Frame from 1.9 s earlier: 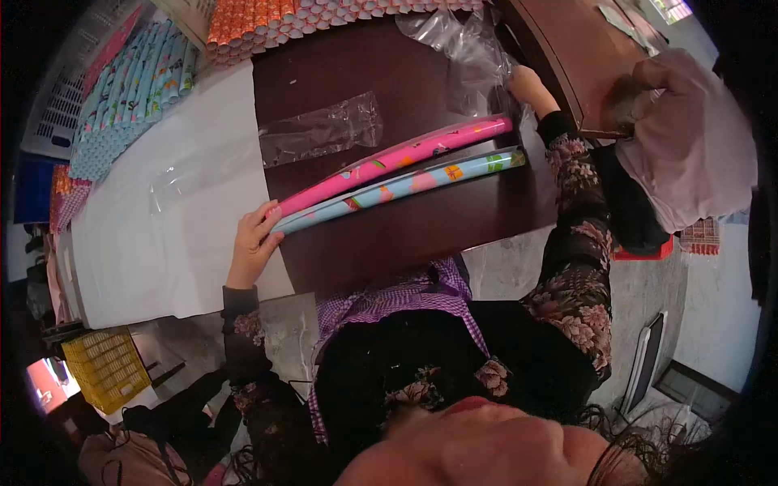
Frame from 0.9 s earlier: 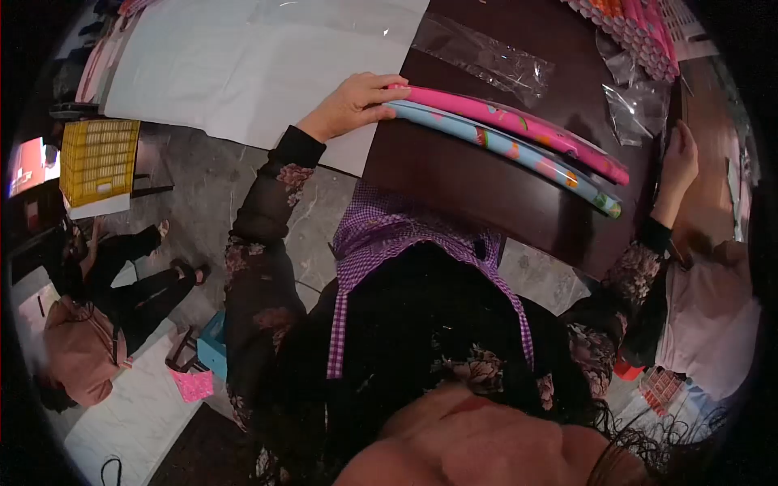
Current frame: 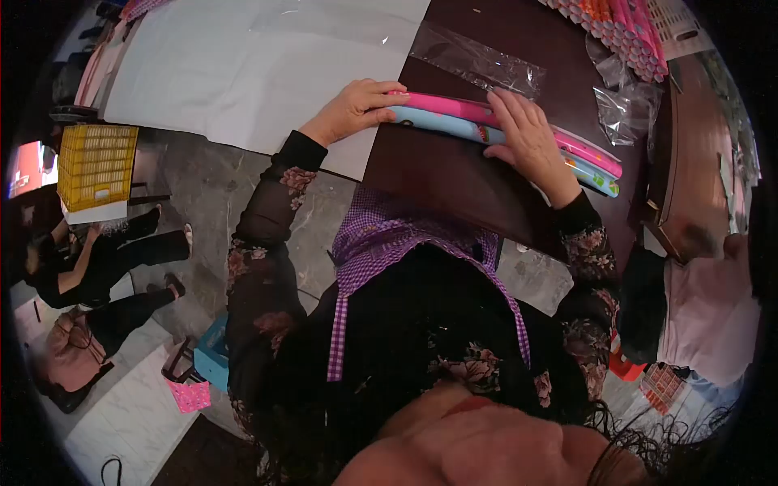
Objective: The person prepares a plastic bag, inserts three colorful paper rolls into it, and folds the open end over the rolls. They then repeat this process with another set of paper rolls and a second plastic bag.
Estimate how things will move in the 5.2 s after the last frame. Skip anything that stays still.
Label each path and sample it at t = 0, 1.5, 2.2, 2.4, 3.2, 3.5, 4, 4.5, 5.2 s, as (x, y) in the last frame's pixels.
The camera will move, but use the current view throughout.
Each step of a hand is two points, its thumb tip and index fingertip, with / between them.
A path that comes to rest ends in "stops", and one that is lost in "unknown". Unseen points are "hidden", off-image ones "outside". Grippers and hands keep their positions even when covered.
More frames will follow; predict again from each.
pink paper roll: (511, 120) (507, 133) (478, 109) (484, 110) (529, 136) stops
light blue paper roll: (503, 137) (495, 150) (478, 130) (484, 132) (517, 154) stops
orange flowered paper roll: hidden hidden hidden outside (537, 70) (512, 200) (498, 177) (510, 179) (513, 174)
left hand: (393, 118)/(407, 98) (403, 127)/(415, 94) (403, 119)/(421, 84) (402, 120)/(420, 86) (409, 118)/(420, 88) (410, 119)/(425, 88) (409, 114)/(425, 89) (409, 114)/(427, 91) (409, 145)/(429, 93)
right hand: (493, 143)/(493, 94) (485, 80)/(488, 43) outside outside (564, 216)/(569, 188) (565, 286)/(568, 264) (571, 247)/(573, 217) (576, 225)/(577, 203) (577, 211)/(580, 195)

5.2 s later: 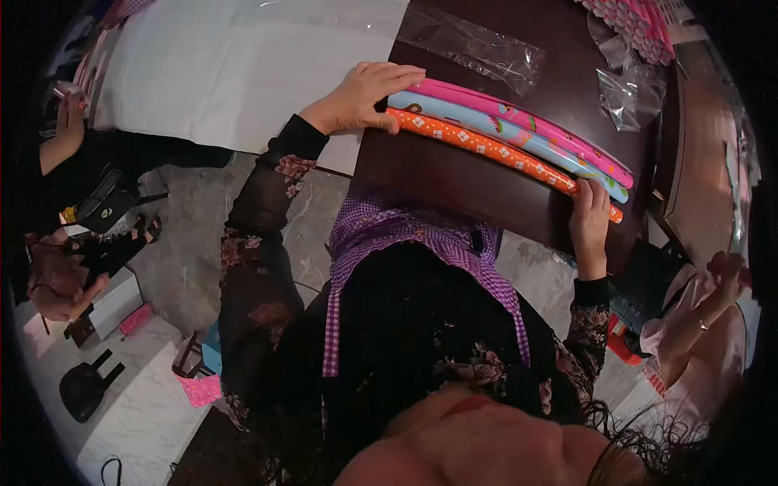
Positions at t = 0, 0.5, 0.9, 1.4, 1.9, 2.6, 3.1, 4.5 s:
pink paper roll: (530, 122) (528, 118) (533, 120) (526, 117) (530, 122) (530, 123) (552, 129) (541, 122)
light blue paper roll: (518, 136) (518, 133) (521, 132) (514, 126) (518, 132) (520, 131) (545, 144) (532, 133)
orange flowered paper roll: (511, 156) (508, 151) (508, 148) (504, 142) (508, 146) (510, 146) (537, 160) (521, 147)
long clear plastic bag: (413, 27) (413, 27) (413, 27) (413, 27) (413, 27) (413, 27) (413, 27) (300, 16)
left hand: (403, 130)/(422, 76) (403, 128)/(420, 77) (403, 129)/(419, 73) (360, 89)/(372, 70) (365, 95)/(378, 70) (366, 78)/(381, 62) (472, 70)/(452, 59) (374, 79)/(365, 58)
right hand: (578, 194)/(581, 178) (550, 177)/(565, 152) (467, 150)/(464, 82) (464, 143)/(464, 84) (464, 142)/(462, 84) (463, 143)/(458, 82) (458, 142)/(461, 85) (470, 133)/(458, 75)

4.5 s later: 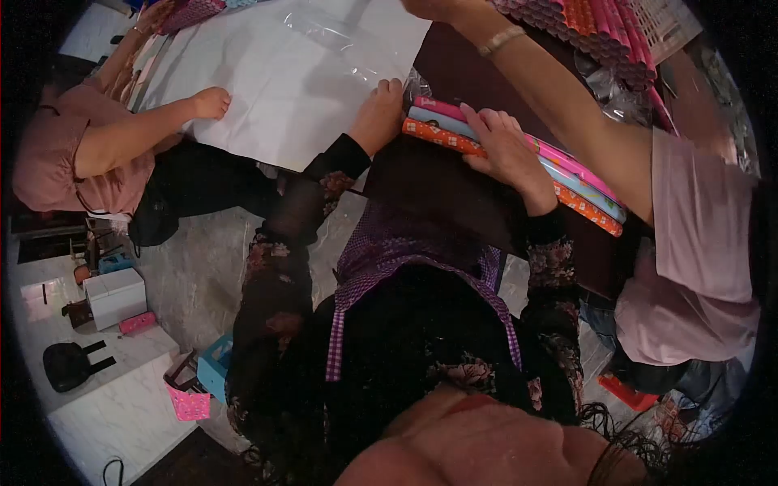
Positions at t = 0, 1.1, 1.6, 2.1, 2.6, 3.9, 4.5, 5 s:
pink paper roll: (532, 143) (534, 146) (534, 146) (527, 141) (527, 141) (530, 143) (516, 146) (508, 142)
light blue paper roll: (525, 153) (528, 158) (528, 157) (523, 155) (523, 154) (527, 157) (509, 157) (500, 152)
orange flowered paper roll: (517, 165) (520, 169) (519, 167) (514, 167) (515, 166) (520, 170) (501, 168) (490, 166)
long clear plastic bag: (346, 51) (328, 68) (306, 99) (304, 97) (305, 97) (302, 95) (305, 96) (309, 83)
left hand: (400, 110)/(394, 92) (403, 127)/(401, 111) (402, 121)/(402, 123) (401, 115)/(398, 112) (403, 135)/(403, 109) (440, 149)/(439, 105) (445, 163)/(455, 105) (454, 167)/(473, 104)
right hand: (474, 155)/(465, 106) (472, 150)/(467, 105) (469, 150)/(461, 107) (466, 150)/(455, 107) (461, 148)/(451, 106) (457, 146)/(455, 95) (550, 206)/(557, 155) (535, 205)/(544, 152)

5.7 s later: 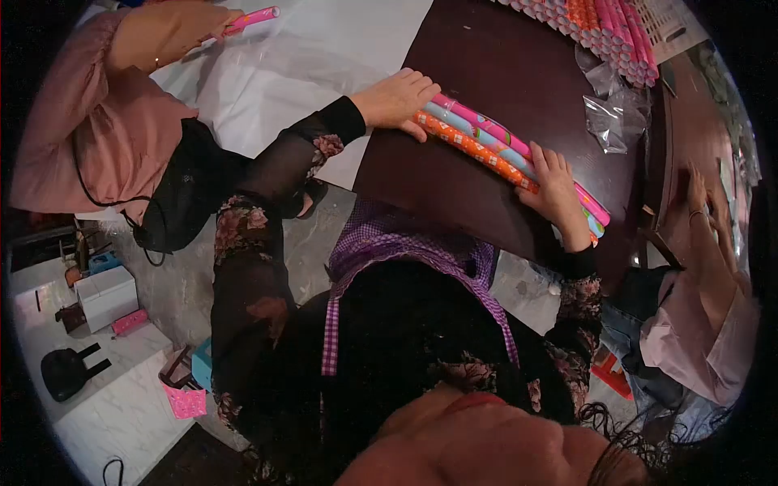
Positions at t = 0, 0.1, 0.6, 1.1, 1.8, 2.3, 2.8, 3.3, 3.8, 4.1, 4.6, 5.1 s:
pink paper roll: (512, 142) (510, 142) (490, 129) (471, 111) (470, 117) (454, 109) (426, 94) (445, 101) (446, 103) (435, 96) (433, 90) (456, 120)
light blue paper roll: (504, 151) (503, 150) (482, 138) (465, 122) (463, 129) (446, 120) (419, 105) (438, 113) (437, 115) (426, 107) (424, 103) (447, 133)
orange flowered paper roll: (496, 162) (493, 160) (473, 149) (458, 133) (457, 143) (439, 134) (412, 117) (429, 127) (427, 128) (417, 121) (413, 114) (439, 148)
long clear plastic bag: (334, 70) (337, 70) (338, 77) (344, 76) (353, 86) (361, 81) (369, 82) (391, 85) (398, 90) (401, 92) (412, 95) (433, 125)
left hand: (420, 137)/(436, 88) (424, 140)/(437, 91) (439, 147)/(441, 100) (451, 149)/(455, 99) (461, 166)/(470, 109) (473, 173)/(482, 116) (486, 181)/(495, 119) (414, 140)/(443, 84) (444, 160)/(459, 100) (456, 168)/(470, 110) (450, 172)/(478, 118) (439, 168)/(465, 116)
right hand: (524, 189)/(533, 143) (522, 188)/(530, 140) (509, 176)/(514, 129) (485, 155)/(488, 108) (544, 209)/(558, 159) (531, 201)/(546, 156) (502, 180)/(519, 138) (515, 200)/(533, 157) (509, 200)/(531, 162) (496, 194)/(520, 156) (490, 186)/(516, 149) (523, 218)/(544, 180)

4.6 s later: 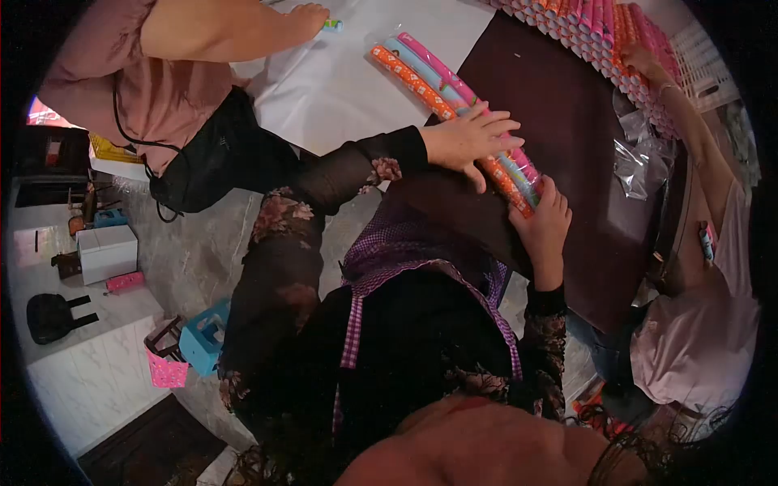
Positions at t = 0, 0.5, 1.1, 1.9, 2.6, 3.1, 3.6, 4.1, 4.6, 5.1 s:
pink paper roll: (480, 107) (496, 139) (476, 120) (481, 121) (484, 129) (497, 140) (497, 129) (484, 121) (498, 129) (495, 130)
light blue paper roll: (469, 117) (485, 150) (467, 130) (470, 131) (476, 140) (488, 151) (488, 140) (476, 133) (490, 141) (487, 142)
orange flowered paper roll: (457, 125) (475, 162) (457, 141) (460, 143) (468, 153) (478, 162) (479, 152) (468, 146) (481, 154) (478, 154)
long clear plastic bag: (459, 107) (474, 139) (463, 128) (468, 130) (476, 140) (488, 151) (488, 141) (478, 135) (488, 143) (486, 143)
left hand: (482, 187)/(518, 141) (472, 182)/(505, 137) (490, 200)/(517, 148) (365, 76)/(367, 68) (397, 109)/(399, 70) (444, 150)/(475, 105) (452, 154)/(474, 100) (458, 162)/(472, 103) (464, 159)/(482, 107) (459, 160)/(480, 106)
right hand: (516, 207)/(546, 177) (541, 243)/(567, 211) (528, 228)/(556, 194) (533, 229)/(559, 194) (537, 224)/(559, 189) (571, 229)/(594, 211) (577, 233)/(574, 233) (577, 230)/(572, 239) (590, 230)/(585, 230) (581, 222)/(582, 231)

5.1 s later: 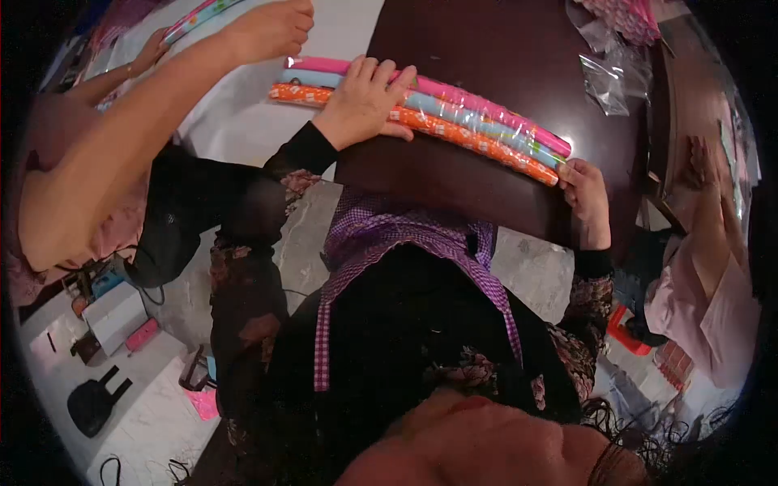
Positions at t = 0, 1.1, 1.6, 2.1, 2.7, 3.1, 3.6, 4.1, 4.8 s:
long clear plastic bag: (432, 106) (439, 107) (436, 108) (444, 111) (449, 112) (454, 114) (468, 117) (461, 113) (471, 116)
right hand: (560, 163)/(563, 173) (570, 150)/(568, 157) (567, 143)/(570, 155) (567, 133)/(564, 118) (552, 144)/(550, 140) (576, 159)/(572, 152) (606, 176)/(608, 171) (596, 176)/(589, 175) (584, 187)/(573, 177)

